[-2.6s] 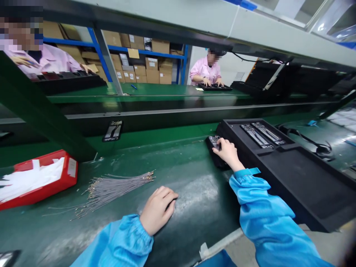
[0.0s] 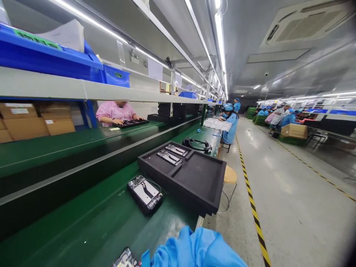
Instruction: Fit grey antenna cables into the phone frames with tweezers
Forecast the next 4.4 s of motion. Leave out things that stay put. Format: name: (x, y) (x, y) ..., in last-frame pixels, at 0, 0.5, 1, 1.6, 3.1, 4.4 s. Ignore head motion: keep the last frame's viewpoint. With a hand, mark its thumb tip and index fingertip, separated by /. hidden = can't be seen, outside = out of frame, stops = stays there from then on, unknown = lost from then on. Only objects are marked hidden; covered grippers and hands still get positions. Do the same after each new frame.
black tweezers: hidden hidden outside outside outside (143, 259)
black phone frame: (126, 260) (126, 260) outside outside outside outside

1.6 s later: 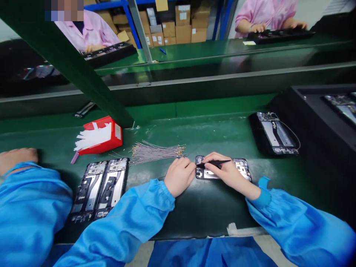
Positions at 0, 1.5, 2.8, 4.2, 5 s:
black tweezers: (214, 163) (209, 172) (256, 179) (255, 182) (254, 192)
black phone frame: (222, 168) (222, 169) (197, 171) stops
left hand: (193, 169)/(193, 170) (195, 170)/(192, 173) (220, 182)/(214, 186) stops
right hand: (206, 164)/(204, 165) (201, 170)/(200, 173) (242, 180)/(243, 181) (241, 183)/(242, 184) (241, 188)/(238, 191)

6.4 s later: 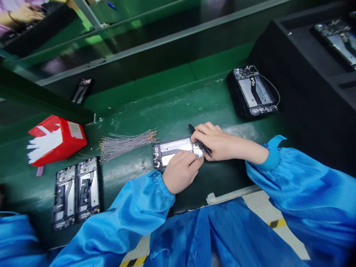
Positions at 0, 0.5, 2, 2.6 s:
left hand: (198, 163)/(202, 160) (184, 163)/(194, 160) (182, 162)/(192, 164) (182, 161)/(191, 163)
right hand: (207, 151)/(196, 144) (204, 154)/(197, 143) (199, 156)/(194, 143) (198, 156)/(191, 146)

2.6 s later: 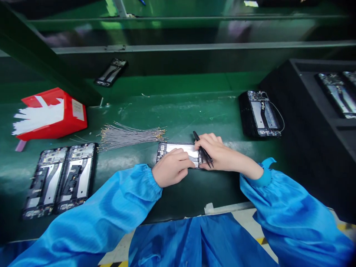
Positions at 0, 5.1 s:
left hand: (186, 166)/(194, 169) (123, 99)/(124, 102)

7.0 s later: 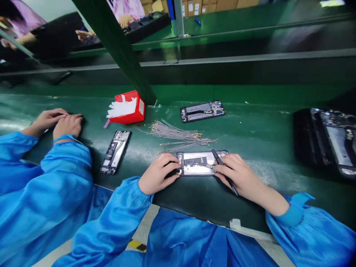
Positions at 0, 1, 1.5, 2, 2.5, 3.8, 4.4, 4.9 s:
black tweezers: (224, 171) (247, 168) (226, 177) (259, 170) (326, 178) (228, 152) (227, 141) (232, 146)
black phone frame: (201, 163) (204, 164) (203, 164) (213, 164) (215, 163) (220, 158) stops
left hand: (179, 173)/(182, 168) (189, 176)/(192, 173) (190, 174)/(197, 163) (199, 176)/(206, 154) (202, 144)/(204, 142) (201, 141)/(201, 142) (199, 132)/(203, 131) (198, 131)/(200, 132)
right hand: (221, 173)/(216, 171) (241, 173)/(234, 166) (226, 177)/(216, 174) (257, 180)/(238, 172) (324, 175)/(321, 169) (218, 168)/(218, 145) (225, 144)/(218, 137) (226, 146)/(221, 139)

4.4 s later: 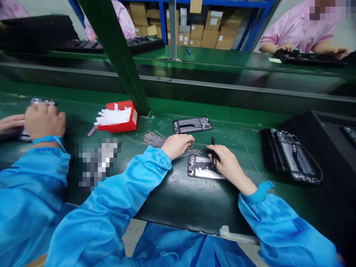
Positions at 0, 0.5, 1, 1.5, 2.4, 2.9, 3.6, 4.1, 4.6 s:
black tweezers: (214, 152) (218, 157) (206, 164) (206, 164) (207, 163) (207, 163) (201, 171) (257, 178) (255, 182)
left hand: (190, 143)/(193, 142) (189, 142)/(191, 143) (187, 167)/(186, 169) (187, 167)/(186, 169) (187, 167)/(186, 169) (187, 167)/(186, 169) (187, 168)/(186, 169) (201, 183)/(195, 186) (220, 181)/(216, 183)
right hand: (212, 155)/(207, 148) (214, 157)/(209, 150) (199, 164)/(196, 164) (199, 165)/(196, 164) (200, 164)/(196, 165) (198, 164)/(195, 165) (194, 171)/(191, 170) (250, 176)/(248, 176) (243, 183)/(241, 179)

